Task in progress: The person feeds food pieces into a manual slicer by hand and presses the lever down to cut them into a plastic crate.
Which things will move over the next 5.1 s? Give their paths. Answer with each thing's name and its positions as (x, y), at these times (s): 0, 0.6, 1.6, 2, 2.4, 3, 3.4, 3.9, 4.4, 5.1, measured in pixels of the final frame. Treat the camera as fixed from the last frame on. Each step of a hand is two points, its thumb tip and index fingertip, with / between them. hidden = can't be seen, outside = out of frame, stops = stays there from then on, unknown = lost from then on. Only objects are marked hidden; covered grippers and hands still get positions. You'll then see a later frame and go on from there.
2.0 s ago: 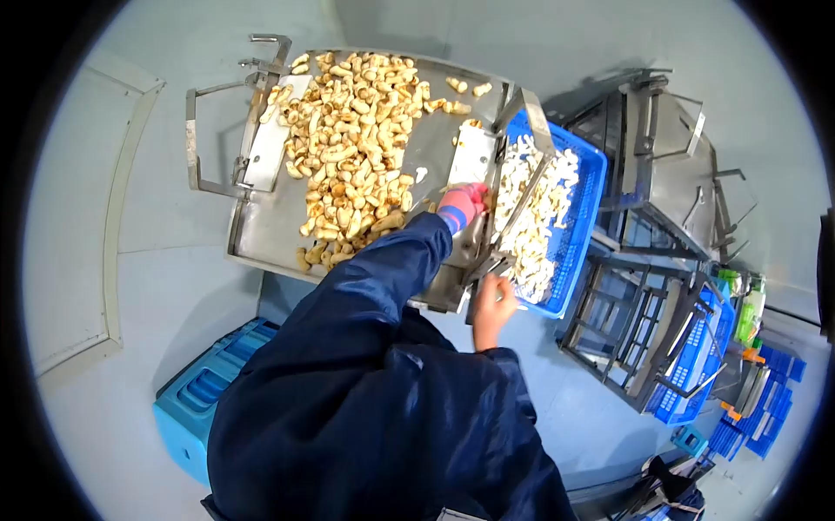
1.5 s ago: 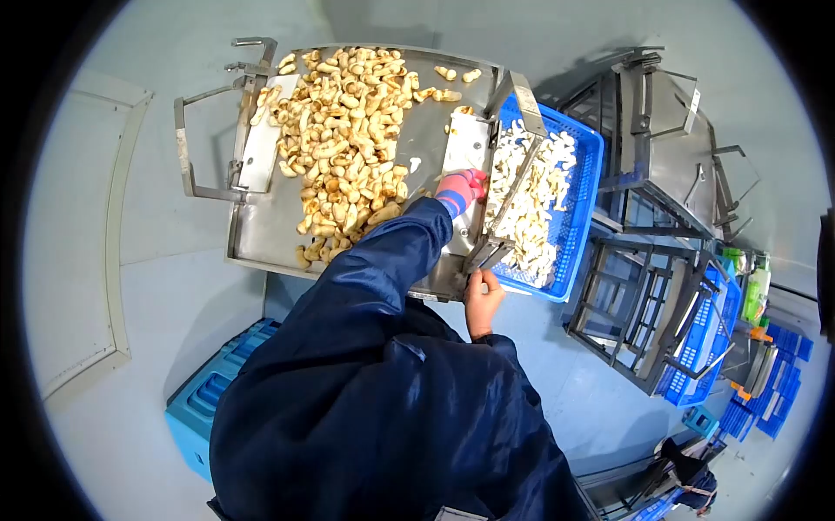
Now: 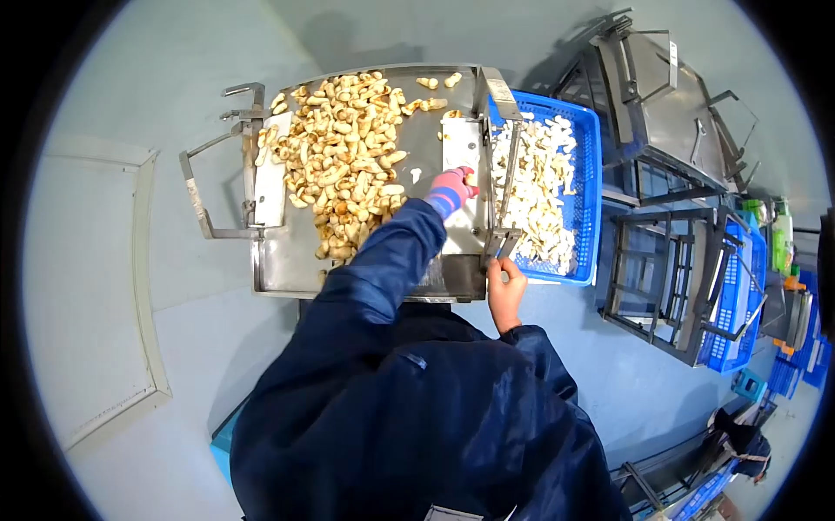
left hand: (477, 191)/(471, 174) (477, 191)/(482, 174) (483, 191)/(484, 183) (480, 188)/(482, 184) (438, 162)/(430, 155) (482, 195)/(478, 183) (478, 202)/(477, 184) (484, 196)/(482, 178) (482, 195)/(486, 181) (483, 197)/(485, 184)

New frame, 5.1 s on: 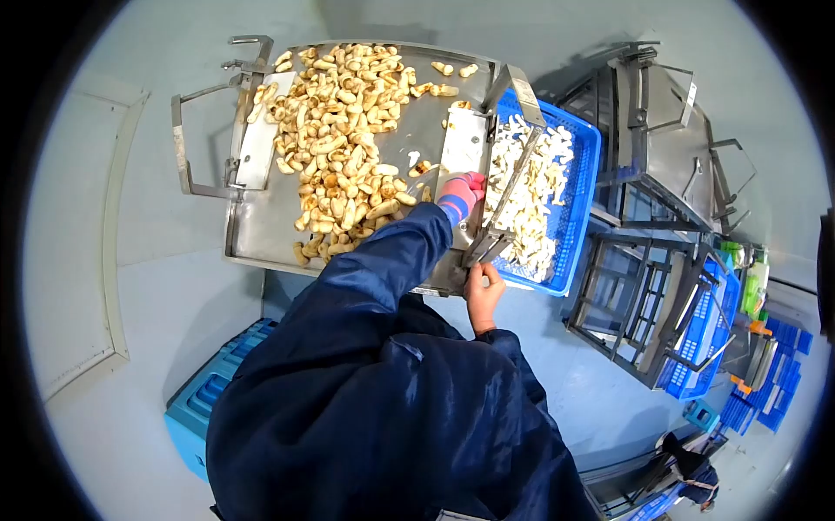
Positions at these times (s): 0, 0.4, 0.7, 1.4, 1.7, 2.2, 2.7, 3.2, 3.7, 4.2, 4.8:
beige mushroom: hidden hidden hidden hidden hidden hidden hidden hidden (467, 173) (482, 176) (481, 183)
left hand: (477, 193)/(481, 181) (479, 187)/(480, 178) (501, 181)/(499, 172) (474, 187)/(476, 171) (474, 193)/(478, 171) (476, 196)/(483, 174) (478, 194)/(480, 179) (487, 199)/(487, 176) (460, 180)/(462, 167) (476, 186)/(478, 170) (474, 189)/(480, 175)
right hand: (475, 265)/(475, 276) (478, 264)/(477, 274) (478, 263)/(477, 273) (486, 255)/(487, 269) (479, 261)/(481, 271) (482, 259)/(482, 269) (489, 253)/(489, 265) (480, 262)/(480, 273) stops

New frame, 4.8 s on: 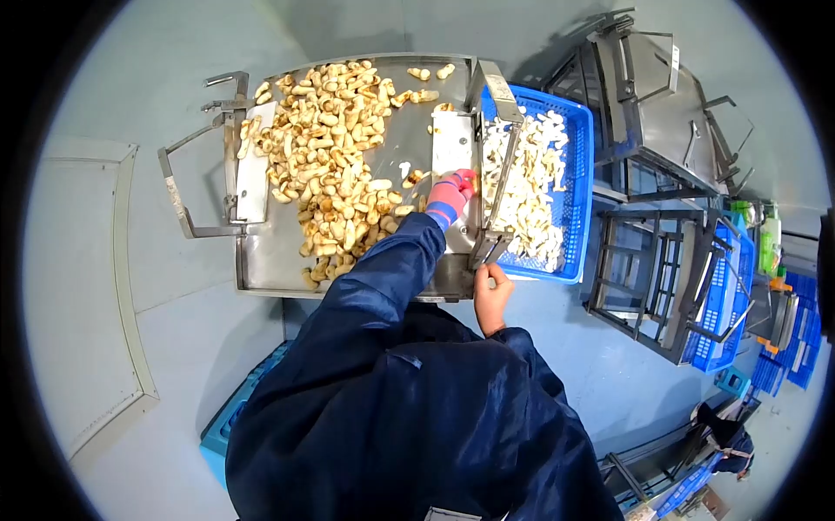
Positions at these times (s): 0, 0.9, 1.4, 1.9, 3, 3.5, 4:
beige mushroom: (415, 178) (415, 178) (421, 175) (474, 188) (477, 187) (479, 185) hidden
left hand: (469, 190)/(472, 176) (473, 186)/(472, 177) (421, 181)/(420, 165) (466, 195)/(465, 185) (470, 194)/(473, 179) (472, 193)/(472, 179) (440, 167)/(434, 156)

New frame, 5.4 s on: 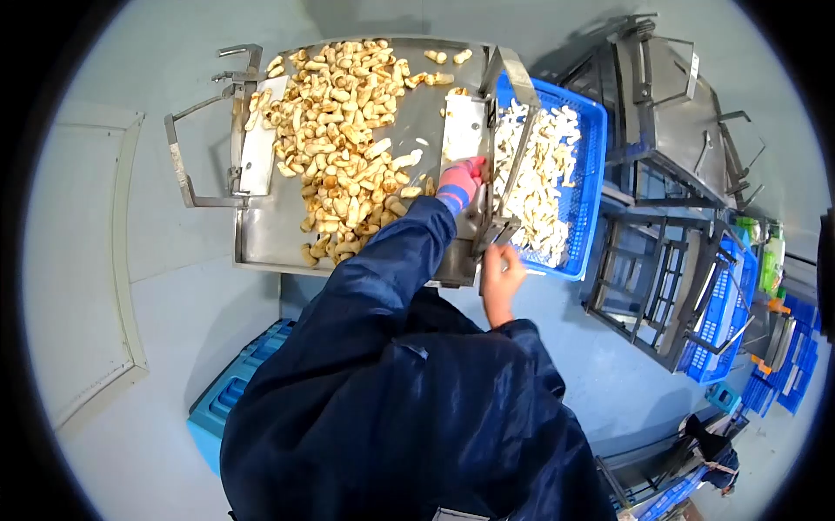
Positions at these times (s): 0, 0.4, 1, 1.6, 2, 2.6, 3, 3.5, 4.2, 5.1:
pile of whole mushrooms: (338, 141) (338, 141) (338, 141) (338, 141) (338, 141) (338, 141) (338, 141) (353, 144) (358, 161) (359, 167)
left hand: (479, 177)/(484, 159) (481, 181)/(483, 160) (490, 170)/(490, 163) (267, 115)/(253, 109) (279, 97)/(278, 88) (288, 51)/(280, 47) (337, 64)/(335, 58) (346, 118)/(352, 108) (370, 121)/(376, 108) (417, 114)/(423, 108)

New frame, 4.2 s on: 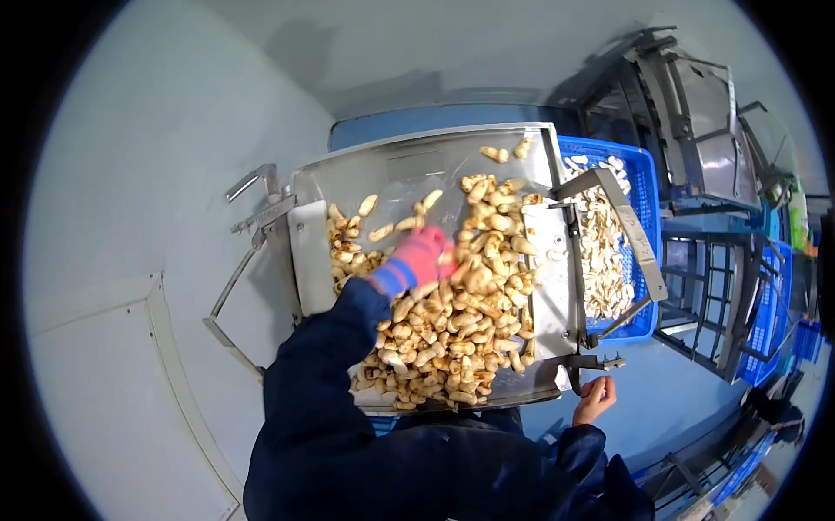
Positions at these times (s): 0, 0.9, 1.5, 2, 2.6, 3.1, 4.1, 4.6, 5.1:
metal slicer lever with blade: (603, 270) (600, 275) (602, 287) (613, 300) (616, 302) (615, 300) (612, 298) (610, 297) (619, 302)
beige mushroom: hidden hidden (528, 337) (574, 296) (573, 292) (574, 287) (568, 278) hidden hidden
beige mushroom: hidden hidden hidden hidden hidden hidden hidden (551, 308) (568, 289)
left hand: (454, 265)/(451, 242) (500, 244)/(502, 232) (533, 365)/(532, 345) (570, 307)/(571, 287) (566, 292)/(567, 277) (570, 294)/(568, 277) (567, 279)/(567, 270) (547, 320)/(549, 307) (565, 287)/(557, 276)

